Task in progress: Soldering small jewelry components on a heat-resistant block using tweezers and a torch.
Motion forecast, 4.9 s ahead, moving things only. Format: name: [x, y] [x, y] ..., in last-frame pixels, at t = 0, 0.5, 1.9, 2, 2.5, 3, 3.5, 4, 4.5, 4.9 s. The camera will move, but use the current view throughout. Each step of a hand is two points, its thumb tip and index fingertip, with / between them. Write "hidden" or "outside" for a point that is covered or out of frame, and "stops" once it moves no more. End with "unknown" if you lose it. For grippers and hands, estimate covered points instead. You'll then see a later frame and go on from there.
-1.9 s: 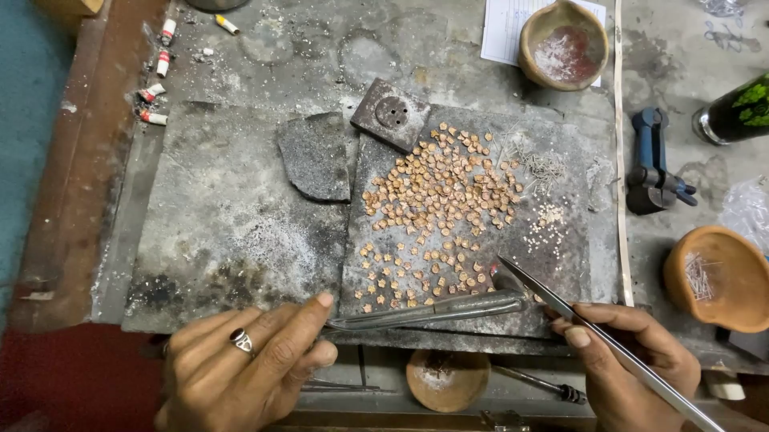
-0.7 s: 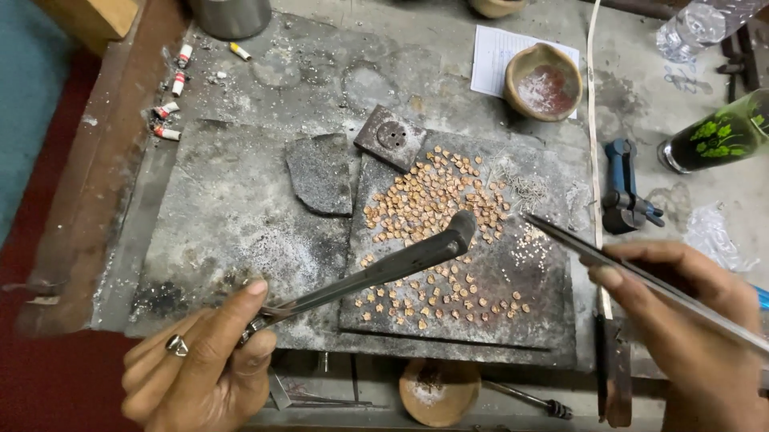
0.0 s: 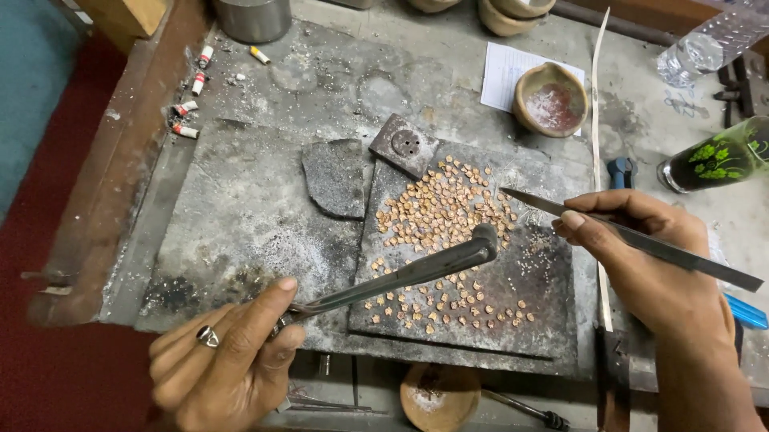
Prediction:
metal gas torch: [396, 280] [423, 296] [459, 306] [461, 305] [460, 305] [407, 294] [420, 331] [420, 327] stops
long steel tweezers: [631, 238] [659, 368] [621, 353] [622, 354] [620, 355] [599, 371] [580, 378] stops
thin silver pin: hidden [528, 304] [514, 274] [514, 273] [513, 274] hidden hidden hidden hidden hidden
left hand: [298, 330]/[285, 284] [329, 336]/[318, 289] [389, 332]/[379, 292] [389, 332]/[380, 292] [387, 333]/[378, 293] [311, 332]/[305, 288] [325, 354]/[329, 309] [333, 353]/[333, 305] stops
right hand: [563, 220]/[567, 209] [628, 369]/[627, 355] [587, 331]/[601, 328] [586, 331]/[601, 329] [586, 332]/[599, 327] [580, 355]/[594, 355] [569, 371]/[582, 373] [562, 381]/[578, 376] stops

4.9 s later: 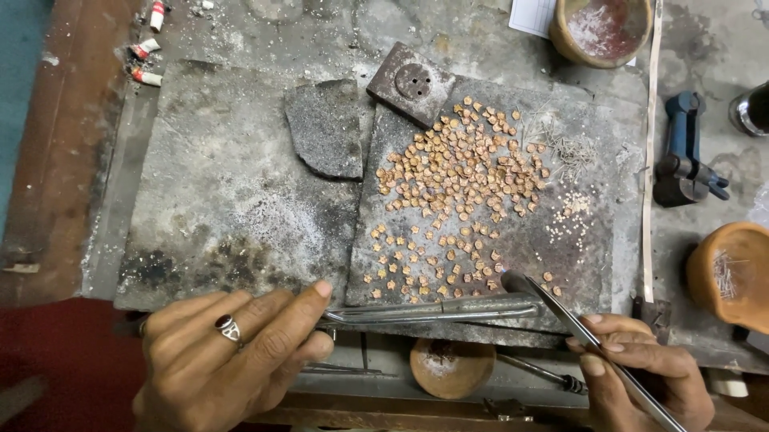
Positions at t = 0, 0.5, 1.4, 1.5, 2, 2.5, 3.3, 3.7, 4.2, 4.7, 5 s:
metal gas torch: [430, 312] [430, 314] [358, 250] [365, 255] [383, 259] [386, 264] [452, 283] [476, 298] stops
long steel tweezers: [610, 360] [609, 359] [610, 398] [619, 399] [700, 171] [691, 114] [671, 358] [669, 360] [663, 356] stops
left hand: [328, 344]/[327, 289] [330, 343]/[329, 288] [234, 322]/[209, 266] [239, 330]/[215, 268] [262, 328]/[245, 269] [259, 329]/[248, 270] [353, 323]/[342, 272] [378, 327]/[371, 282] stops
right hand: [591, 357]/[608, 355] [593, 358]/[612, 358] outside/[635, 400] outside/[644, 404] [619, 153]/[630, 134] [619, 109]/[623, 108] [645, 336]/[668, 342] [642, 329]/[652, 333] stops

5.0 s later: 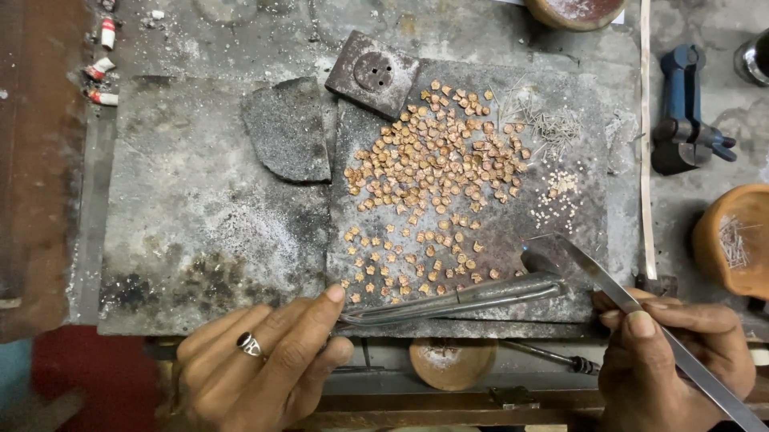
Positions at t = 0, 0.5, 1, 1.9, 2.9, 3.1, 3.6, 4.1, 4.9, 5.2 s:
metal gas torch: [451, 302] [388, 319] [380, 304] [391, 322] [413, 332] [412, 333] [415, 330] [413, 329] [339, 266] [354, 266]
long steel tweezers: [663, 337] [654, 351] [681, 311] [670, 349] [639, 355] [640, 355] [639, 355] [636, 355] [645, 396] [714, 221]
left hand: [346, 347]/[340, 292] [253, 360]/[250, 305] [247, 359]/[242, 297] [266, 371]/[262, 308] [299, 366]/[296, 307] [301, 371]/[296, 310] [306, 367]/[299, 308] [303, 368]/[296, 310] [217, 345]/[196, 288] [235, 346]/[216, 288]
right hand: [638, 311]/[650, 316] [637, 329]/[649, 338] [665, 303]/[687, 309] [644, 322]/[670, 329] [619, 338]/[636, 347] [618, 337]/[636, 347] [615, 335]/[633, 346] [615, 337]/[634, 346] [628, 404]/[634, 388] [657, 229]/[668, 200]

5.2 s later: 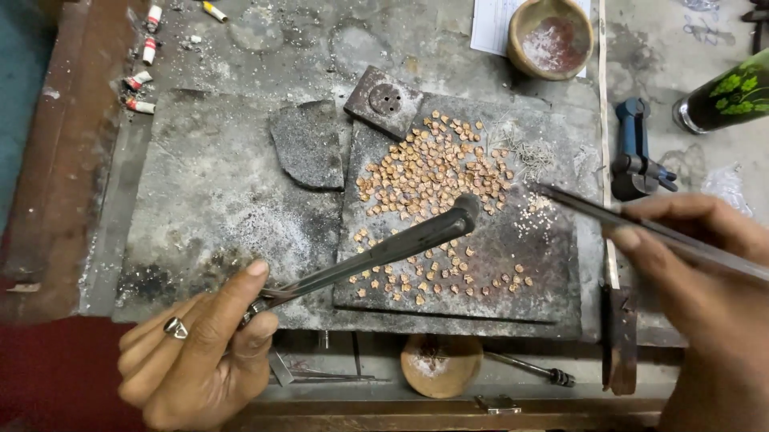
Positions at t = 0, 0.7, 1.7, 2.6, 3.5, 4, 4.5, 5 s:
metal gas torch: [373, 257] [371, 259] [381, 260] [373, 259] [382, 273] [389, 275] [394, 278] [399, 283]
long steel tweezers: [661, 235] [636, 155] [616, 59] [660, 261] [527, 343] [638, 302] [648, 264] [644, 269]
left hand: [270, 319]/[253, 270] [269, 322]/[255, 271] [277, 320]/[263, 273] [279, 324]/[265, 272] [279, 330]/[267, 283] [286, 328]/[274, 281] [292, 327]/[281, 280] [298, 332]/[285, 283]
right hand: [618, 241]/[626, 219] [544, 151]/[555, 141] [526, 102]/[541, 104] [607, 254]/[623, 240] [501, 303]/[517, 328] [592, 291]/[603, 280] [614, 265]/[619, 254] [604, 257]/[612, 248]

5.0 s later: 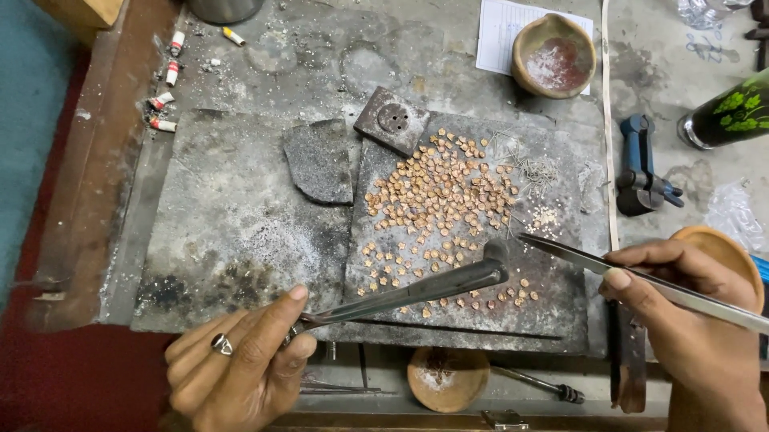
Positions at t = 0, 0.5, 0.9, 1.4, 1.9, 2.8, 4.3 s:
metal gas torch: [406, 295] [418, 304] [449, 310] [423, 290] [427, 295] [445, 300] [410, 288]
long steel tweezers: [649, 282] [673, 322] [659, 356] [649, 328] [649, 324] [640, 344] [635, 341]
thin silver pin: hidden [543, 255] [546, 267] [520, 275] [521, 262] stops
left hand: [310, 342]/[297, 294] [320, 349]/[312, 298] [361, 345]/[351, 297] [332, 334]/[321, 290] [333, 336]/[323, 292] [357, 335]/[350, 294] [318, 333]/[308, 288]
right hand: [609, 270]/[616, 262] [656, 328]/[659, 319] [628, 332]/[637, 332] [614, 315]/[621, 314] [617, 310]/[628, 311] [608, 321]/[619, 321] [607, 322]/[620, 322]

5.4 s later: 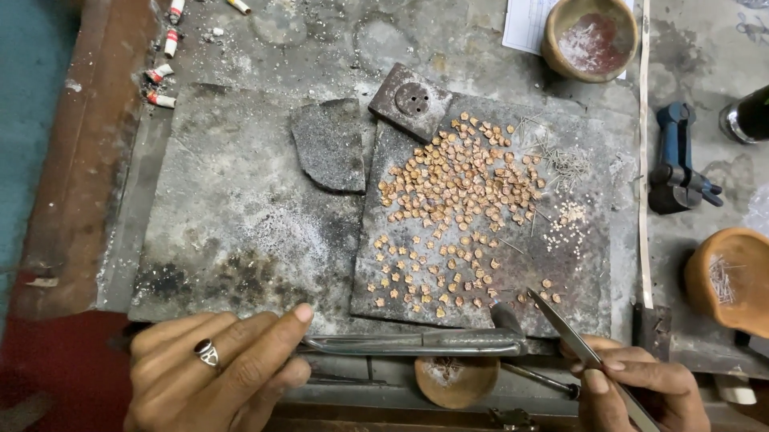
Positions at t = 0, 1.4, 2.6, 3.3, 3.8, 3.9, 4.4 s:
metal gas torch: [416, 343] [422, 341] [378, 303] [419, 322] [421, 321] [422, 320] [432, 319]
long steel tweezers: [598, 367] [595, 373] [605, 393] [686, 148] [689, 142] [686, 138] [709, 243]
left hand: [305, 368]/[307, 311] [320, 367]/[320, 311] [255, 359]/[243, 292] [301, 367]/[297, 305] [300, 364]/[300, 304] [302, 362]/[301, 306] [317, 357]/[314, 307]
right hand: [593, 372]/[613, 373] [591, 373]/[612, 382] outside/[633, 419] [608, 171]/[633, 179] [603, 174]/[633, 182] [600, 170]/[625, 183] [652, 230]/[670, 242]

